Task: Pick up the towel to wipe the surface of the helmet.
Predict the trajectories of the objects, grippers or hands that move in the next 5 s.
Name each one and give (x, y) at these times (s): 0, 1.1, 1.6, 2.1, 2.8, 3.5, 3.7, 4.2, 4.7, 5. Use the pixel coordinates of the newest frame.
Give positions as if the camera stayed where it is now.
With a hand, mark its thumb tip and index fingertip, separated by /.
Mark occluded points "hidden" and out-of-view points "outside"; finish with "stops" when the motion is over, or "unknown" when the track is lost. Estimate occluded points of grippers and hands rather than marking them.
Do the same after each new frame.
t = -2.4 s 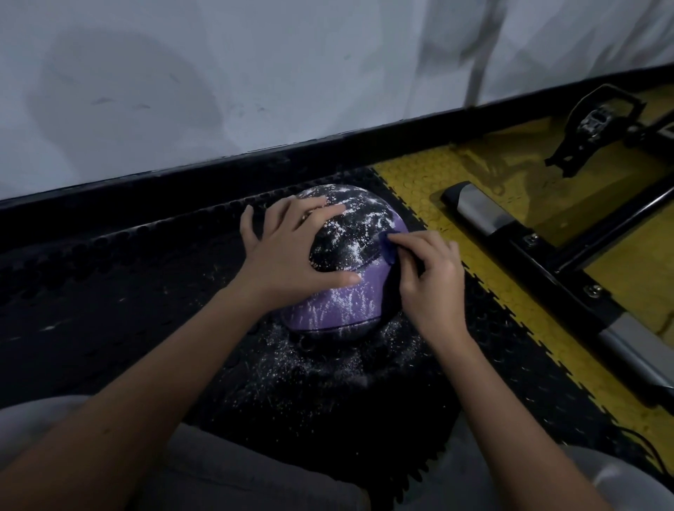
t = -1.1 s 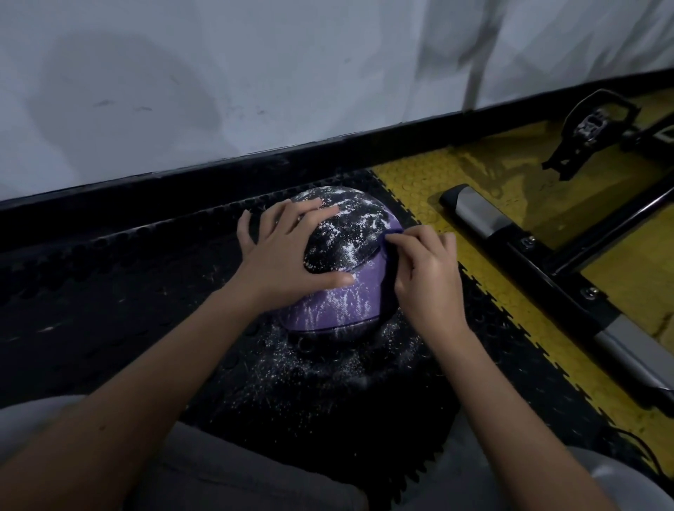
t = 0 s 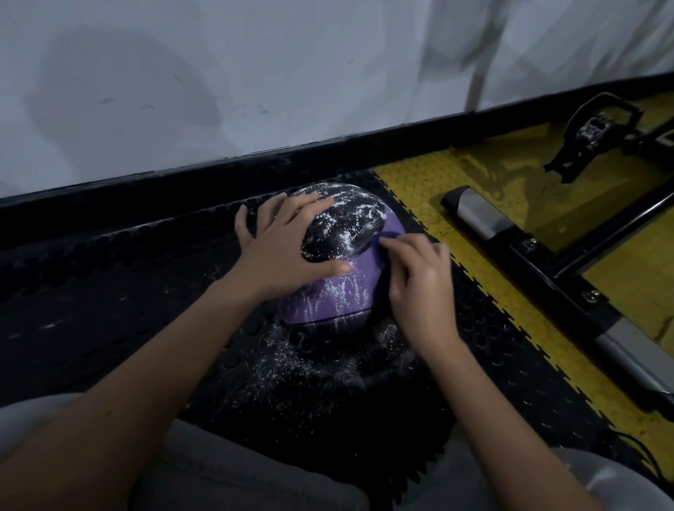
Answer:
purple and black helmet-like ball: (335, 259) (328, 256) (328, 255) (330, 256) (334, 256) (337, 253) (338, 252) (346, 242) (352, 237) (350, 236)
small dark blue towel: (383, 245) (382, 247) (387, 248) (391, 234) (364, 240) (388, 251) (376, 250) (395, 247) (418, 248) (390, 233)
left hand: (354, 268)/(337, 195) (333, 272)/(320, 191) (329, 266)/(317, 189) (339, 273)/(326, 191) (339, 274)/(327, 192) (343, 266)/(326, 180) (345, 259)/(325, 183) (337, 233)/(341, 205) (363, 261)/(357, 197) (358, 259)/(352, 196)
right hand: (392, 256)/(384, 240) (389, 257)/(385, 241) (397, 257)/(392, 239) (401, 238)/(393, 223) (364, 257)/(358, 241) (392, 263)/(386, 247) (377, 263)/(372, 249) (399, 258)/(396, 241) (418, 263)/(426, 231) (390, 262)/(391, 238)

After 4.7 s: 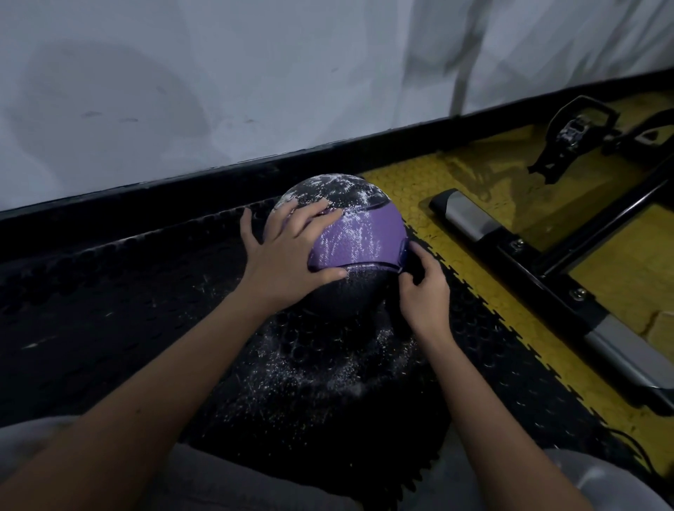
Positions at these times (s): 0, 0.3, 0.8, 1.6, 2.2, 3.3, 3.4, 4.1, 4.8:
purple and black helmet-like ball: (339, 244) (337, 243) (338, 243) (336, 242) (336, 242) (336, 242) (335, 242) (329, 247) (329, 256)
small dark blue towel: (405, 253) (377, 240) (386, 251) (365, 262) (384, 260) (374, 247) (353, 253) (360, 256) (356, 262)
left hand: (351, 269)/(342, 205) (346, 267)/(337, 204) (344, 268)/(336, 207) (341, 274)/(334, 203) (341, 273)/(334, 202) (341, 276)/(333, 205) (343, 275)/(329, 205) (303, 268)/(309, 205) (323, 247)/(322, 204)
right hand: (406, 269)/(413, 236) (378, 268)/(378, 245) (395, 269)/(388, 254) (373, 277)/(368, 261) (391, 276)/(388, 259) (377, 260)/(372, 242) (360, 265)/(354, 248) (376, 271)/(371, 249) (373, 273)/(360, 258)

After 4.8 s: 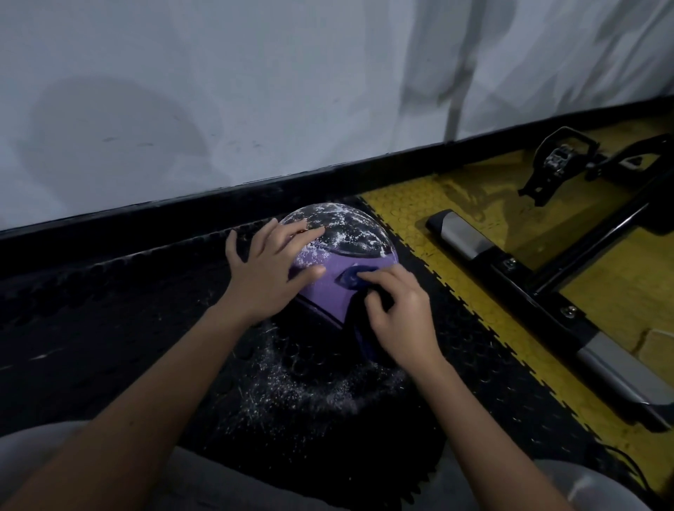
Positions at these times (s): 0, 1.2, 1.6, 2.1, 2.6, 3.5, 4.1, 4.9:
purple and black helmet-like ball: (331, 272) (309, 278) (308, 282) (306, 281) stops
small dark blue towel: (356, 278) (330, 286) (349, 270) (339, 269) (352, 266) (362, 261) (332, 268) (336, 268)
left hand: (326, 264)/(325, 224) (307, 263)/(301, 227) (320, 293)/(307, 235) (321, 293)/(306, 235) (325, 293)/(311, 234) (326, 292)/(313, 232) (321, 294)/(311, 235) (308, 282)/(298, 226)
right hand: (372, 289)/(360, 275) (337, 305)/(337, 292) (355, 283)/(351, 273) (338, 288)/(334, 273) (360, 285)/(351, 268) (372, 276)/(365, 258) (335, 287)/(326, 272) (340, 284)/(332, 267)

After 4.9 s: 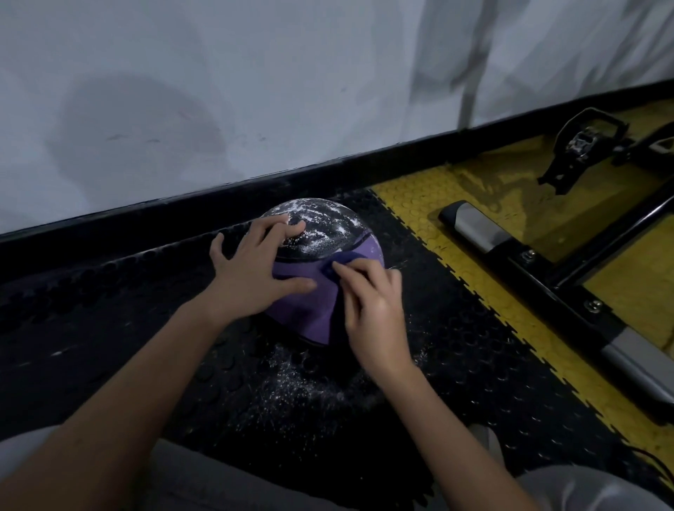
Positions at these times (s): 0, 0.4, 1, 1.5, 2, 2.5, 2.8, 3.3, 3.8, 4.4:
purple and black helmet-like ball: (314, 272) (309, 274) (304, 277) (305, 276) (307, 276) (308, 276) (307, 276) (307, 278) (305, 277) (299, 290)
small dark blue towel: (343, 263) (360, 272) (366, 268) (374, 280) (378, 276) (355, 261) (382, 267) (368, 255) (360, 249) (372, 288)
left hand: (315, 279)/(304, 221) (315, 268)/(327, 220) (344, 290)/(322, 222) (340, 287)/(319, 220) (344, 287)/(328, 220) (347, 288)/(333, 222) (345, 289)/(330, 221) (347, 294)/(334, 224) (343, 294)/(331, 222) (331, 321)/(316, 249)
right hand: (347, 280)/(339, 262) (361, 283)/(355, 268) (375, 277)/(365, 264) (383, 292)/(374, 278) (387, 286)/(376, 273) (362, 278)/(350, 260) (388, 277)/(381, 262) (379, 261)/(367, 249) (374, 256)/(361, 245) (382, 282)/(371, 271)

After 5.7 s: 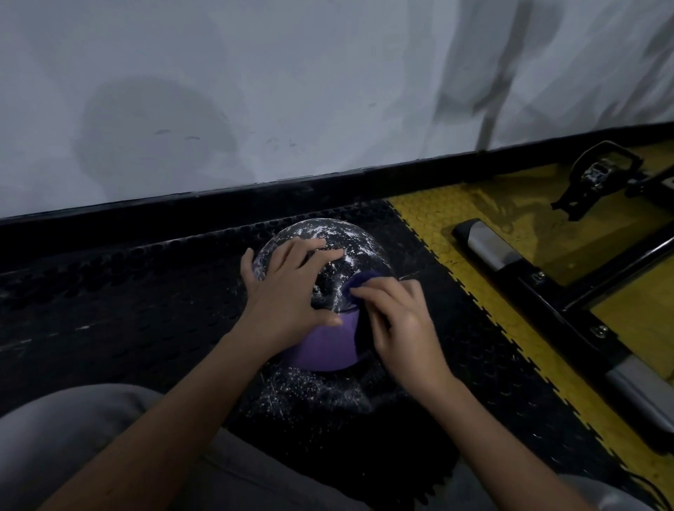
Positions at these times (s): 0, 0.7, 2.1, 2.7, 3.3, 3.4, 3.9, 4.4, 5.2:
small dark blue towel: (360, 284) (375, 284) (362, 282) (395, 277) (368, 285) (370, 282) (391, 272) (391, 272) (386, 281)
left hand: (348, 317)/(345, 243) (351, 313)/(350, 241) (337, 328)/(339, 236) (357, 339)/(360, 243) (351, 336)/(352, 241) (349, 336)/(350, 241) (357, 341)/(361, 244) (366, 341)/(368, 247) (360, 329)/(355, 235)
right hand: (369, 302)/(356, 289) (378, 304)/(366, 290) (370, 300)/(356, 285) (407, 288)/(396, 274) (374, 304)/(366, 286) (379, 299)/(369, 284) (402, 281)/(395, 268) (399, 281)/(390, 270) (397, 291)/(389, 278)

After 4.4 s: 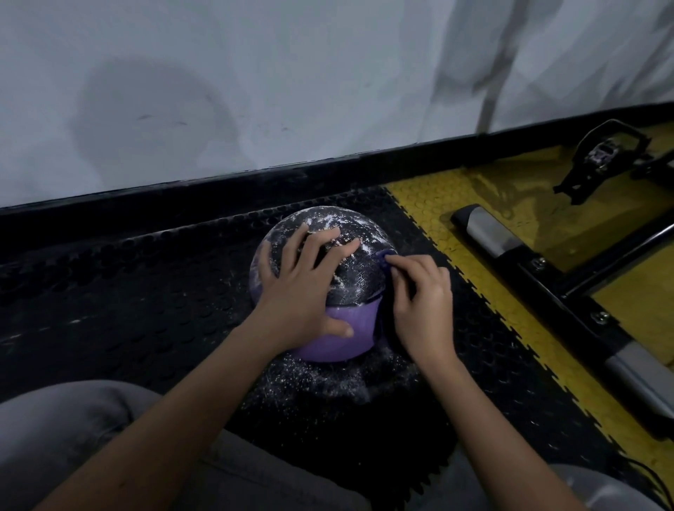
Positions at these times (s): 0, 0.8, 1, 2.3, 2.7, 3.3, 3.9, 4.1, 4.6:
small dark blue towel: (385, 260) (380, 270) (353, 281) (388, 264) (397, 274) (362, 280) (387, 263) (398, 260) (380, 263)
left hand: (359, 332)/(361, 235) (352, 320)/(347, 223) (343, 310)/(346, 222) (352, 331)/(367, 237) (351, 324)/(364, 235) (351, 323)/(364, 236) (352, 322)/(363, 236) (357, 324)/(368, 237) (356, 325)/(368, 240)
right hand: (394, 270)/(384, 258) (391, 280)/(383, 267) (345, 303)/(337, 291) (395, 275)/(386, 263) (408, 277)/(398, 266) (370, 299)/(362, 283) (394, 274)/(385, 262) (402, 272)/(391, 259) (384, 281)/(374, 266)

